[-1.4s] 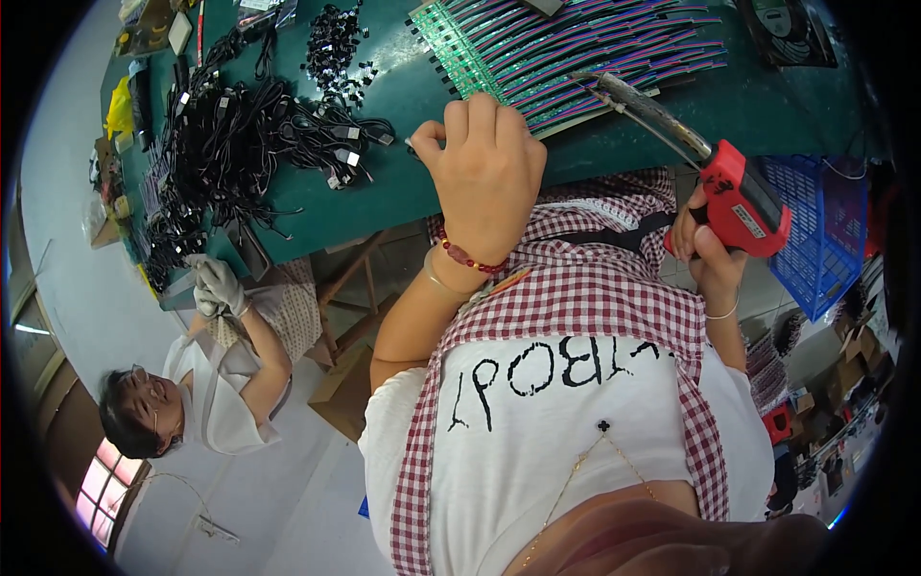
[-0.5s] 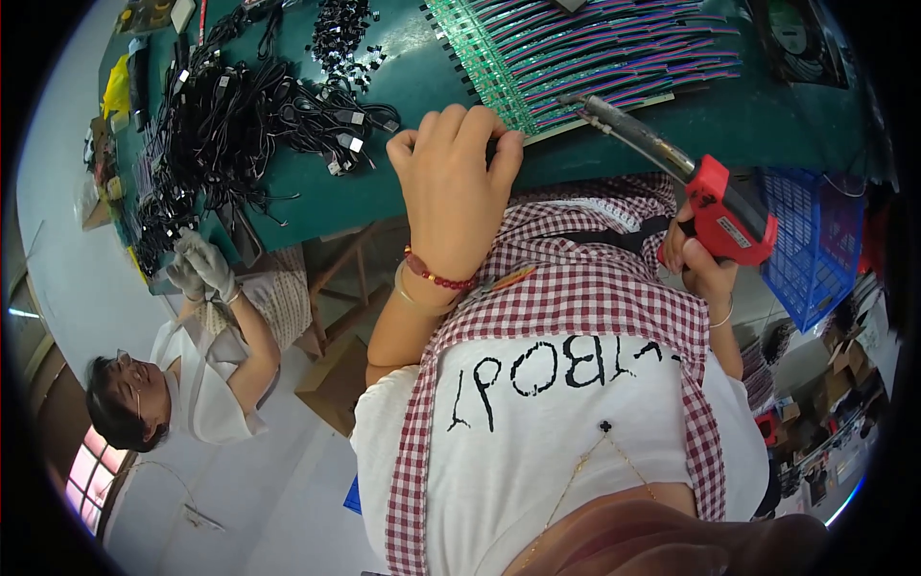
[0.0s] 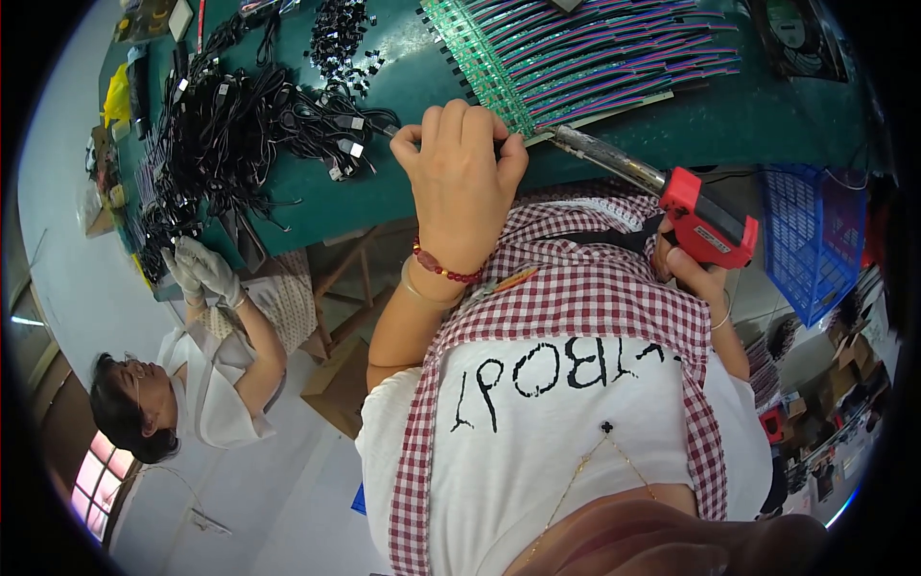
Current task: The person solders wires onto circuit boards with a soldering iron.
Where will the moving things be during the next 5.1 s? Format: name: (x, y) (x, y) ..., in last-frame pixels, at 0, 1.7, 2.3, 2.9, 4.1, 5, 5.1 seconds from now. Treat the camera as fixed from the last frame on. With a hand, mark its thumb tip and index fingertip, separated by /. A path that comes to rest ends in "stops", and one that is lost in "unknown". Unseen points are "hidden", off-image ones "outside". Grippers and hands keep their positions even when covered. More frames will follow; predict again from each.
red soldering gun: (685, 199) (685, 219) (690, 211) (727, 195) (678, 204) (669, 213) (685, 217)
black bundled USB cable: (394, 132) (409, 113) hidden hidden hidden (415, 110) (416, 109)
left hand: (509, 141)/(497, 135) (511, 137)/(501, 138) (503, 143)/(494, 141) (515, 131)/(516, 130) (504, 135)/(494, 138) stops
right hand: (666, 256)/(664, 222) (657, 265)/(661, 241) (666, 261)/(667, 215) (696, 245)/(693, 195) (661, 257)/(661, 218) (653, 261)/(656, 218) (659, 265)/(660, 221)

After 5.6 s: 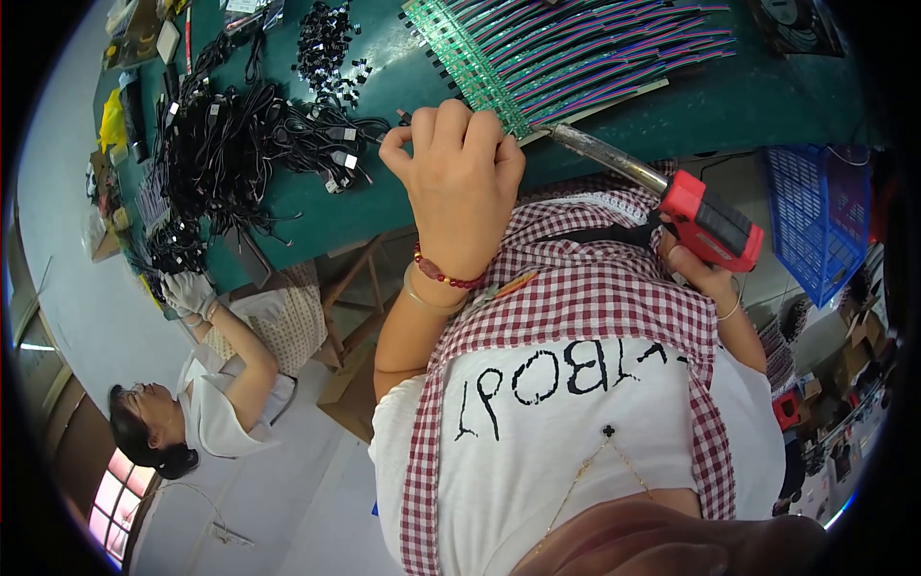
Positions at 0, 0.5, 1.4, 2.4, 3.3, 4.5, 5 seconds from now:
red soldering gun: (686, 203) (686, 201) (710, 170) (679, 145) (675, 154) (667, 187) (674, 194)
left hand: (499, 137)/(493, 141) (499, 136)/(490, 141) (499, 120)/(497, 115) (491, 128)/(488, 129) (482, 136)/(478, 140) (494, 131)/(485, 130) (496, 130)/(487, 129)
right hand: (666, 254)/(667, 216) (667, 252)/(666, 207) (686, 228)/(677, 180) (671, 208)/(668, 172) (665, 220)/(668, 182) (655, 245)/(657, 222) (659, 249)/(657, 207)

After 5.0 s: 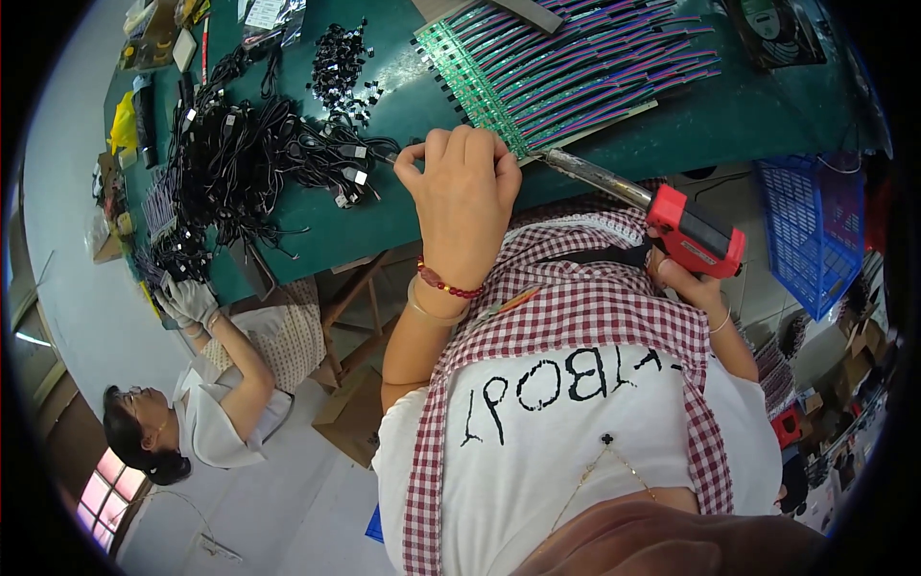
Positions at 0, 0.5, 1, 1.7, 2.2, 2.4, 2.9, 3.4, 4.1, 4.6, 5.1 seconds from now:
red soldering gun: (669, 215) (670, 214) (690, 208) (733, 174) (737, 150) (737, 144) (748, 119) (666, 29) outside (575, 30) (632, 48)
black bundled USB cable: hidden hidden hidden (416, 147) (414, 147) (413, 146) (433, 160) (433, 160) (433, 160) (433, 160) hidden
black bundled USB cable: hidden hidden hidden hidden hidden hidden hidden (331, 162) (534, 152) (537, 148) (477, 155)
left hand: (504, 155)/(495, 154) (503, 157)/(498, 154) (507, 157)/(500, 154) (506, 156)/(503, 156) (503, 157)/(497, 157) (502, 160)/(495, 156) (363, 134)/(333, 143) (393, 150)/(404, 144) (524, 156)/(522, 151) (525, 155)/(517, 149) (495, 151)/(486, 143)
right hand: (656, 268)/(654, 228) (658, 266)/(655, 226) (669, 260)/(663, 217) (709, 225)/(695, 180) (712, 206)/(694, 157) (712, 203)/(693, 153) (724, 185)/(700, 131) (639, 134)/(618, 76) (558, 95)/(565, 60) (559, 144)/(558, 115) (595, 147)/(602, 88)

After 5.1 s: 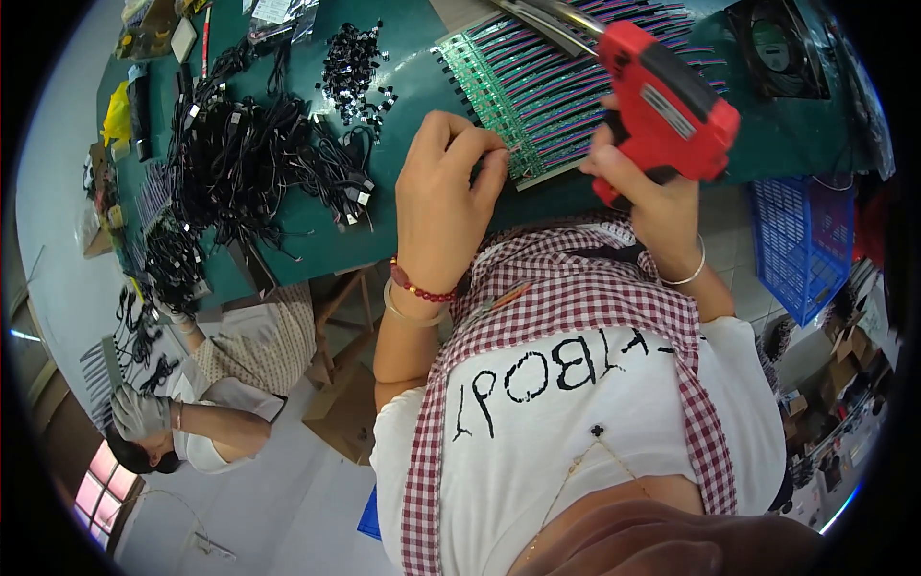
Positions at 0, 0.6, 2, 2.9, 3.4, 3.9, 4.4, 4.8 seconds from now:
red soldering gun: (633, 68) (670, 200) (667, 214) (656, 222) (674, 201) (720, 146) (750, 107) (747, 92)
black bundled USB cable: (482, 163) (404, 187) (404, 163) (404, 158) (393, 152) (418, 186) (435, 188) (435, 188)
left hand: (499, 159)/(491, 151) (501, 166)/(500, 159) (494, 155)/(494, 150) (496, 158)/(493, 154) (492, 145)/(488, 139) (500, 180)/(496, 170) (353, 148)/(332, 148) (338, 169)/(316, 176)
right hand: (594, 159)/(603, 103) (651, 257)/(656, 215) (649, 267)/(653, 237) (641, 274)/(646, 246) (652, 258)/(658, 224) (691, 207)/(691, 165) (709, 162)/(702, 112) (707, 150)/(698, 102)

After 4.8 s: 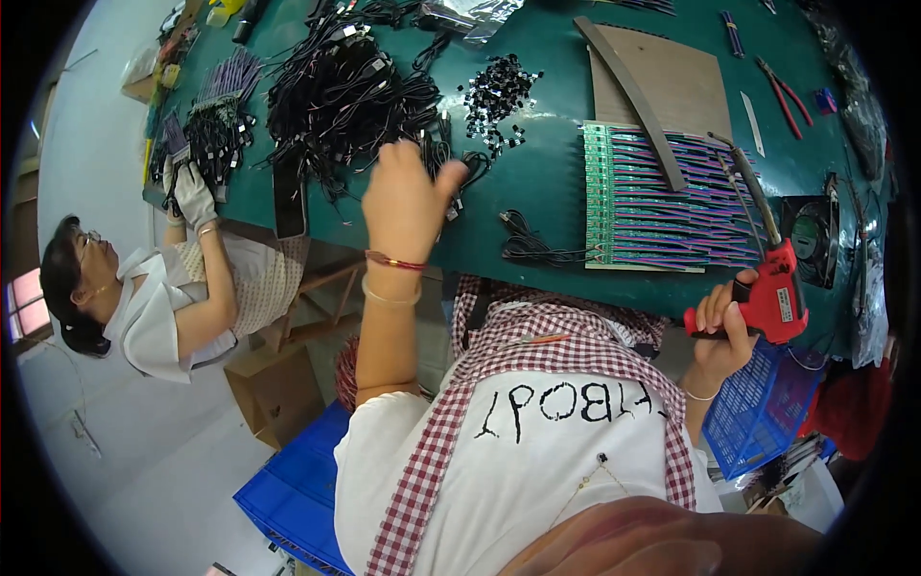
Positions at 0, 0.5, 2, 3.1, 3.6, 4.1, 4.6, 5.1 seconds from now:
red soldering gun: (779, 275) (779, 270) (706, 195) (700, 206) (684, 198) (679, 197) (664, 199) (703, 296)
black bundled USB cable: hidden (430, 167) (641, 266) (627, 267) (628, 265) (600, 258) (596, 256) (574, 236)
left hand: (442, 168)/(421, 161) (440, 182)/(423, 136) (630, 269)/(631, 260) (615, 265)/(621, 258) (615, 260)/(622, 255) (611, 258)/(615, 253) (611, 256)/(612, 250) (585, 233)/(581, 230)
right hand: (734, 303)/(742, 268) (735, 300)/(742, 261) (655, 259)/(662, 246) (652, 267)/(668, 237) (642, 271)/(646, 257) (637, 267)/(642, 254) (629, 273)/(634, 260) (674, 334)/(678, 302)

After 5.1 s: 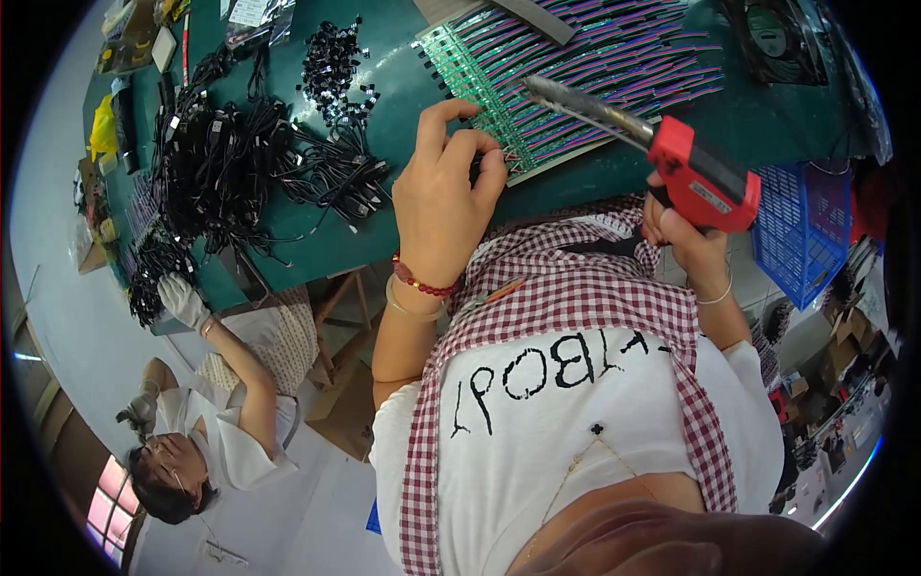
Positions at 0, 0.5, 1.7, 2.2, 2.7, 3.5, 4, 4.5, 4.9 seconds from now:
red soldering gun: (676, 151) (661, 187) (663, 201) (665, 205) (658, 203) (670, 202) (665, 207) (664, 207) (683, 196)
left hand: (491, 152)/(482, 152) (488, 148)/(478, 151) (490, 149)/(479, 150) (491, 149)/(479, 151) (490, 147)/(480, 152) (489, 149)/(479, 154) (494, 149)/(483, 150) (494, 144)/(484, 141) (497, 150)/(492, 136)
right hand: (659, 213)/(650, 169) (650, 243)/(644, 207) (647, 252)/(645, 216) (646, 253)/(645, 215) (644, 254)/(643, 220) (651, 253)/(647, 208) (650, 257)/(648, 216) (648, 258)/(647, 221) (659, 247)/(659, 210)

